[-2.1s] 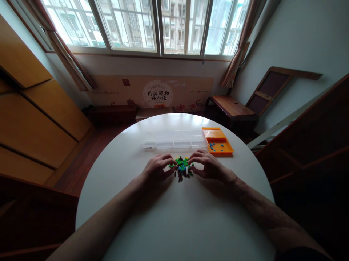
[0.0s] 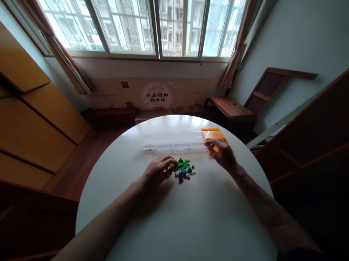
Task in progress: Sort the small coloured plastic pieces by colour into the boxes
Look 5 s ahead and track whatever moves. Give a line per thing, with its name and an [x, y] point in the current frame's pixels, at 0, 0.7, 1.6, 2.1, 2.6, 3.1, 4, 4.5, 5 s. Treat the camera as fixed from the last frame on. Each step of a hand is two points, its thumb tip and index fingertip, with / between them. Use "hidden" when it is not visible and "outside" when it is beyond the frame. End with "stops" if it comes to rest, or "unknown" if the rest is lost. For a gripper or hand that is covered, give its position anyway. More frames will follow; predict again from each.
left hand: [176, 168]/[177, 166] [179, 166]/[178, 166] [174, 168]/[176, 168] [169, 172]/[169, 172] [169, 176]/[170, 175] stops
right hand: [207, 145]/[206, 146] [192, 162]/[190, 160] [207, 146]/[207, 147] [206, 150]/[205, 152] [194, 169]/[191, 168] [193, 168]/[193, 169] [218, 144]/[215, 143] [195, 162]/[192, 161] [193, 165]/[191, 167]

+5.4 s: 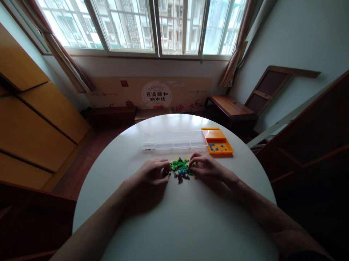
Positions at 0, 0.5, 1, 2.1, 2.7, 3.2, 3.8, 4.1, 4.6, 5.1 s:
small blue plastic piece: hidden hidden hidden hidden hidden hidden hidden hidden [180, 174] [194, 155]
left hand: [166, 177]/[166, 175] [167, 177]/[165, 176] [165, 177]/[165, 176] [168, 177]/[166, 175] [168, 176]/[167, 175] [167, 176]/[165, 175] [168, 174]/[166, 175] [172, 172]/[172, 173] [178, 179]/[179, 176] [174, 176]/[176, 175]
right hand: [190, 169]/[189, 169] [196, 157]/[195, 159] [207, 149]/[210, 150] [195, 174]/[189, 176] [192, 185]/[191, 183] [200, 198]/[194, 181] [190, 175]/[195, 175] [188, 171]/[188, 171] [186, 172]/[185, 172] [196, 155]/[195, 157]

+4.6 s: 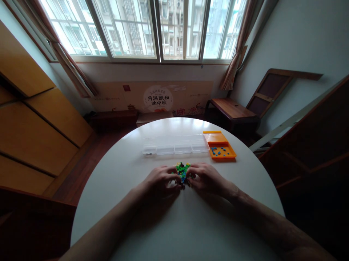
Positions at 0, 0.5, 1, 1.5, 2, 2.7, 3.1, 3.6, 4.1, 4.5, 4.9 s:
small blue plastic piece: [183, 181] [197, 161] [221, 147] hidden hidden hidden hidden hidden hidden hidden hidden
small blue plastic piece: hidden hidden hidden hidden [181, 180] [201, 155] [216, 147] hidden hidden hidden hidden
small blue plastic piece: hidden hidden hidden hidden hidden hidden hidden [178, 167] [185, 176] stops
left hand: [181, 187]/[182, 184] [177, 184]/[179, 183] [178, 180]/[183, 180] [177, 178]/[181, 178] [177, 179]/[180, 179] [176, 176]/[177, 177] [172, 174]/[175, 175] [176, 170]/[179, 169] [184, 177]/[184, 177] stops
right hand: [189, 179]/[188, 179] [199, 162]/[199, 163] [222, 148]/[222, 148] [191, 174]/[190, 175] [186, 181]/[182, 179] [203, 156]/[202, 159] [218, 150]/[217, 149] [197, 166]/[195, 167] [185, 180]/[187, 175] [187, 176]/[188, 176] [187, 175]/[187, 175]

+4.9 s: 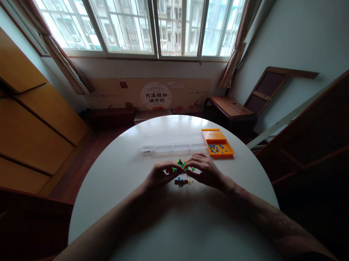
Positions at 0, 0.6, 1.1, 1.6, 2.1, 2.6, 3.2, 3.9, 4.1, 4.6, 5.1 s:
small blue plastic piece: [184, 170] [193, 160] [214, 146] hidden hidden hidden hidden hidden hidden hidden hidden
small blue plastic piece: hidden hidden hidden hidden hidden [180, 168] [185, 171] [185, 171] [191, 165] [212, 149] hidden
left hand: [182, 174]/[183, 172] [179, 172]/[178, 173] [174, 176]/[178, 175] [179, 185]/[183, 181] [178, 177]/[180, 177] [180, 170]/[181, 170] [184, 174]/[183, 172] [185, 174]/[184, 173] [181, 171]/[182, 171] [179, 184]/[177, 181] [175, 180]/[179, 180]
right hand: [185, 172]/[185, 171] [195, 160]/[196, 162] [214, 146]/[215, 148] [209, 149]/[211, 151] [207, 149]/[208, 152] [191, 168]/[189, 166] [187, 173]/[187, 172] [187, 172]/[186, 172] [191, 167]/[192, 167] [213, 149]/[216, 149] [199, 157]/[201, 159]

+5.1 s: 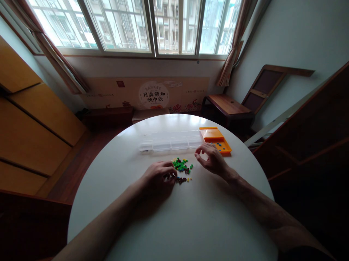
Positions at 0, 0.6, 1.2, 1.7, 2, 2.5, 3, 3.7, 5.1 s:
small blue plastic piece: hidden [177, 167] [183, 168] [204, 147] [213, 142] hidden hidden hidden hidden
small blue plastic piece: hidden hidden hidden hidden hidden [179, 168] [181, 169] [212, 142] hidden
left hand: [173, 177]/[177, 178] [176, 170]/[177, 170] [180, 170]/[180, 171] [180, 176]/[182, 175] [180, 179]/[181, 178] [178, 170]/[179, 170] [179, 171]/[178, 170] [175, 170]/[174, 170] [175, 169]/[177, 169]
right hand: [197, 154]/[198, 156] [189, 166]/[189, 167] [185, 169]/[186, 170] [204, 147]/[205, 149] [213, 142]/[214, 143] [196, 156]/[196, 158] [183, 171]/[184, 170] [213, 142]/[213, 143] [184, 172]/[186, 171]

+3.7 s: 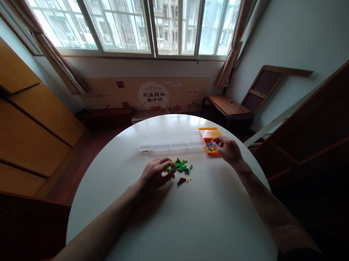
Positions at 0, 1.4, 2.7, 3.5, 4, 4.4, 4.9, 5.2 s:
right hand: [212, 142]/[213, 143] [184, 173]/[186, 171] [187, 166]/[188, 168] [188, 168]/[187, 169] [184, 171]/[184, 170] [185, 171]/[184, 171] [202, 150]/[201, 151] [213, 144]/[213, 146]

